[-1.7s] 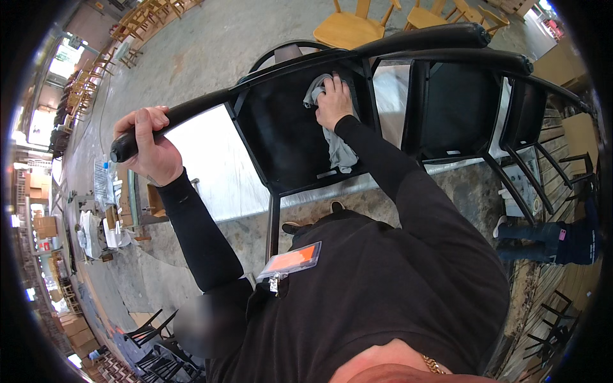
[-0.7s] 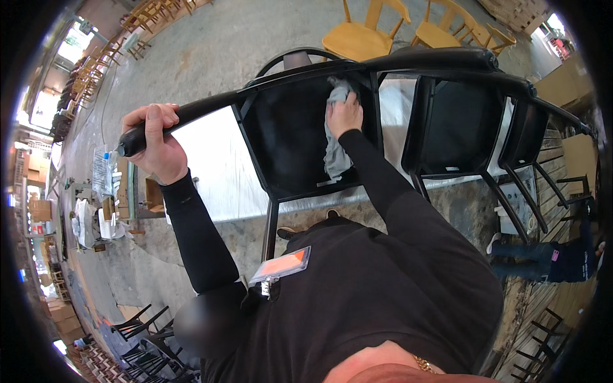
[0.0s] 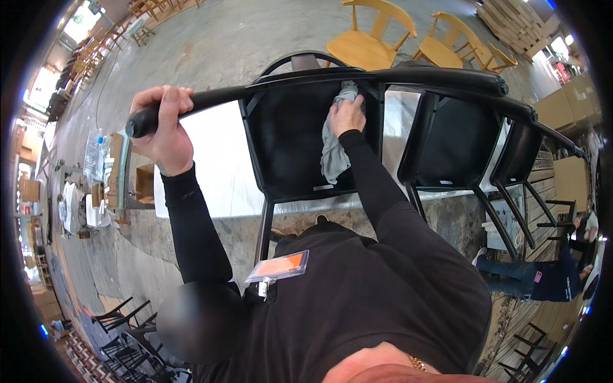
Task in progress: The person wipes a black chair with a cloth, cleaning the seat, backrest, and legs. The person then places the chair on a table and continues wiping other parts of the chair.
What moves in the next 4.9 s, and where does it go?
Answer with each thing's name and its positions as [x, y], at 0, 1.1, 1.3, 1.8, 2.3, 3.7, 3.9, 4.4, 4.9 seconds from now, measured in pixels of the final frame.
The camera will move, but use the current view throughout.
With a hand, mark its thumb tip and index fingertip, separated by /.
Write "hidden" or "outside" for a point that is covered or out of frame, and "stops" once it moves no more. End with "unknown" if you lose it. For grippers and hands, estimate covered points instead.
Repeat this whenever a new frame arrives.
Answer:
black wooden chair: [312, 139] [315, 144] [314, 142] [297, 141] [311, 140] [279, 153] [280, 156] [271, 156] [272, 155]
grey cloth: [333, 139] [335, 140] [337, 141] [320, 140] [298, 145] [299, 165] [308, 172] [314, 171] [311, 165]
left hand: [170, 91]/[166, 94] [169, 88]/[170, 93] [170, 88]/[169, 93] [173, 89]/[172, 92] [167, 88]/[166, 94] [176, 77]/[172, 86] stops
right hand: [331, 104]/[339, 108] [334, 108]/[340, 105] [331, 106]/[338, 104] [306, 109]/[314, 107] [276, 115]/[279, 113] [288, 173]/[292, 170] [295, 186]/[297, 182] [291, 183]/[293, 180] [302, 174]/[306, 171]

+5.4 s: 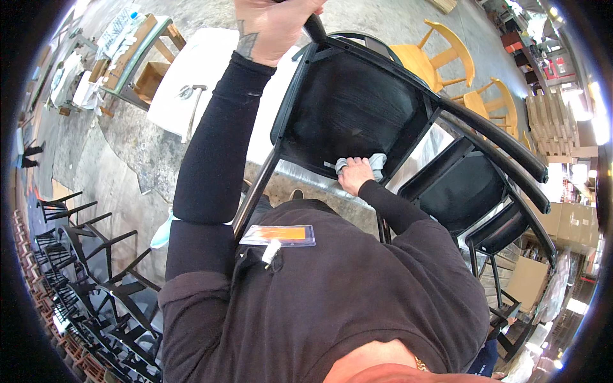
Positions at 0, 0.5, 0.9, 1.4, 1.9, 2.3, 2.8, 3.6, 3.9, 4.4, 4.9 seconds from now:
black wooden chair: [356, 113] [350, 112] [367, 113] [387, 125] [389, 127] [397, 128] stops
grey cloth: [362, 165] [350, 160] [337, 161] [388, 144] [357, 165] [293, 156] [311, 158] [338, 181] [345, 179] [344, 182] [350, 166]
right hand: [339, 175]/[344, 172] [324, 169]/[331, 168] [290, 171]/[303, 162] [397, 128]/[400, 128] [356, 163]/[364, 170] [293, 160]/[303, 165] [316, 168]/[321, 172] [334, 189]/[346, 185] [336, 189]/[349, 185] [333, 190]/[347, 187] [365, 145]/[362, 151]

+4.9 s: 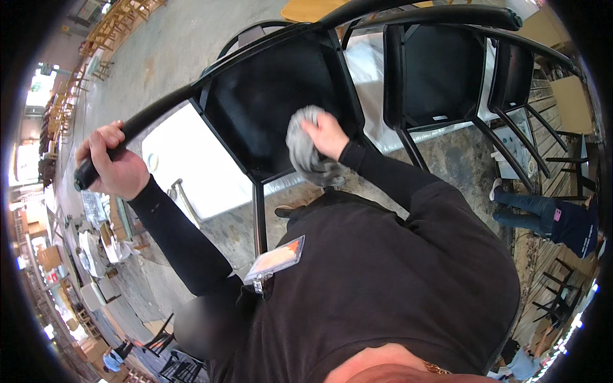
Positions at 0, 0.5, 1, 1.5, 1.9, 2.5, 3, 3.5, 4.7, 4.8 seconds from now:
black wooden chair: [278, 101] [272, 108] [270, 108] [276, 101] [274, 100] [251, 104] [242, 107] [237, 112] [302, 99] [302, 102]
grey cloth: [308, 148] [274, 119] [305, 75] [303, 89] [270, 145] [280, 147] [245, 127] [271, 87] [347, 71] [335, 30]
left hand: [93, 136]/[100, 142] [95, 135]/[100, 139] [96, 137]/[100, 139] [94, 138]/[100, 143] [96, 139]/[98, 143] [100, 139]/[99, 141] [97, 140]/[105, 142] [101, 137]/[98, 139] [91, 145]/[93, 152] [88, 146]/[91, 154]
right hand: [303, 121]/[309, 126] [279, 147]/[281, 125] [310, 91]/[314, 83] [295, 98]/[302, 96] [291, 152]/[285, 148] [303, 154]/[300, 152] [255, 144]/[253, 138] [273, 100]/[266, 87] [342, 69]/[339, 65] [337, 26]/[326, 37]

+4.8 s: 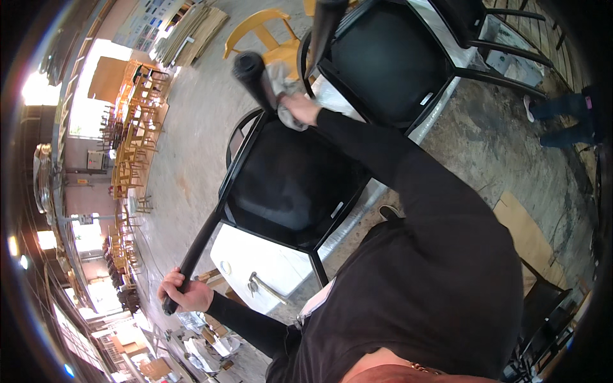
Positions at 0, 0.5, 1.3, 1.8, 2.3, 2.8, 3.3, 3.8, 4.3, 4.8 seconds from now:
black wooden chair: [294, 180] [297, 168] [293, 170] [291, 171] [287, 177] [271, 187] [237, 214] [231, 236] [223, 237] [234, 235]
grey cloth: [285, 99] [351, 139] [363, 140] [336, 131] [297, 118] [309, 113] [345, 145] [264, 142] [244, 183] [287, 114]
left hand: [163, 283]/[168, 287] [162, 283]/[170, 289] [162, 284]/[170, 287] [161, 283]/[168, 288] [162, 283]/[167, 286] [164, 281]/[170, 283] [168, 277]/[170, 279] [178, 271]/[179, 265] [181, 274]/[179, 272] [180, 262]/[178, 267]
right hand: [282, 96]/[285, 107] [339, 146]/[339, 135] [344, 137]/[354, 141] [335, 131]/[344, 137] [295, 104]/[293, 107] [301, 99]/[307, 102] [329, 137]/[348, 133] [249, 153]/[255, 132] [227, 192]/[228, 182] [256, 132]/[271, 109]

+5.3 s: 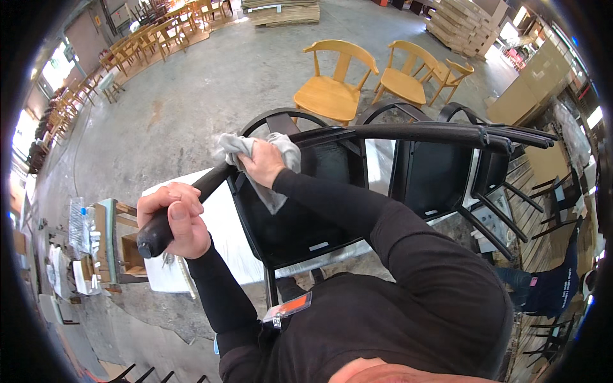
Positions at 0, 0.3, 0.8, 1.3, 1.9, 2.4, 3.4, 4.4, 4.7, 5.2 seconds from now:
grey cloth: [263, 163] [254, 205] [201, 202] [248, 228] [219, 176] [236, 201] [234, 171] [238, 182] [255, 244] [257, 245]
left hand: [177, 207]/[171, 194] [242, 224]/[202, 208] [189, 209]/[196, 186] [258, 225]/[252, 220] [227, 167]/[229, 159] [247, 204]/[245, 195] [236, 168]/[237, 164] [242, 180]/[241, 176] [266, 249]/[255, 240] [266, 247]/[259, 241]
right hand: [239, 152]/[244, 151] [256, 186]/[237, 193] [291, 128]/[290, 127] [299, 131]/[305, 124] [302, 131]/[305, 120] [305, 127]/[318, 127] [306, 128]/[307, 122] [305, 125]/[304, 119] [302, 128]/[302, 122] [308, 122]/[309, 118]

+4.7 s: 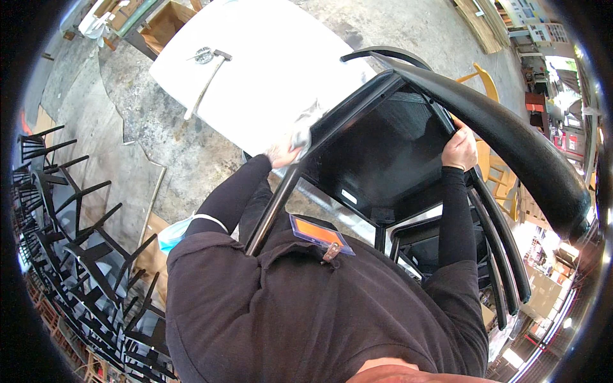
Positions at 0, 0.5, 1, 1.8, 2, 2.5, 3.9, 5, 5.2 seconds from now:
black wooden chair: [381, 155] [382, 157] [382, 157] [381, 158] [380, 157] [381, 154] [393, 175] stops
grey cloth: [299, 132] [299, 135] [296, 134] [293, 136] [283, 139] [283, 155] [337, 238] [328, 189] [277, 155]
left hand: [303, 147]/[302, 129] [306, 146]/[302, 132] [305, 152]/[302, 135] [293, 148]/[297, 131] [298, 119]/[301, 114] [285, 143]/[292, 143] [264, 251]/[262, 215] [252, 246]/[255, 231] [252, 245]/[255, 231]
right hand: [461, 129]/[459, 121] [465, 129]/[462, 124] [465, 130]/[461, 123] [467, 128]/[459, 121] [467, 128]/[459, 120] [462, 127]/[458, 125] [357, 231]/[350, 223] [327, 180]/[328, 188] [285, 162]/[293, 162]

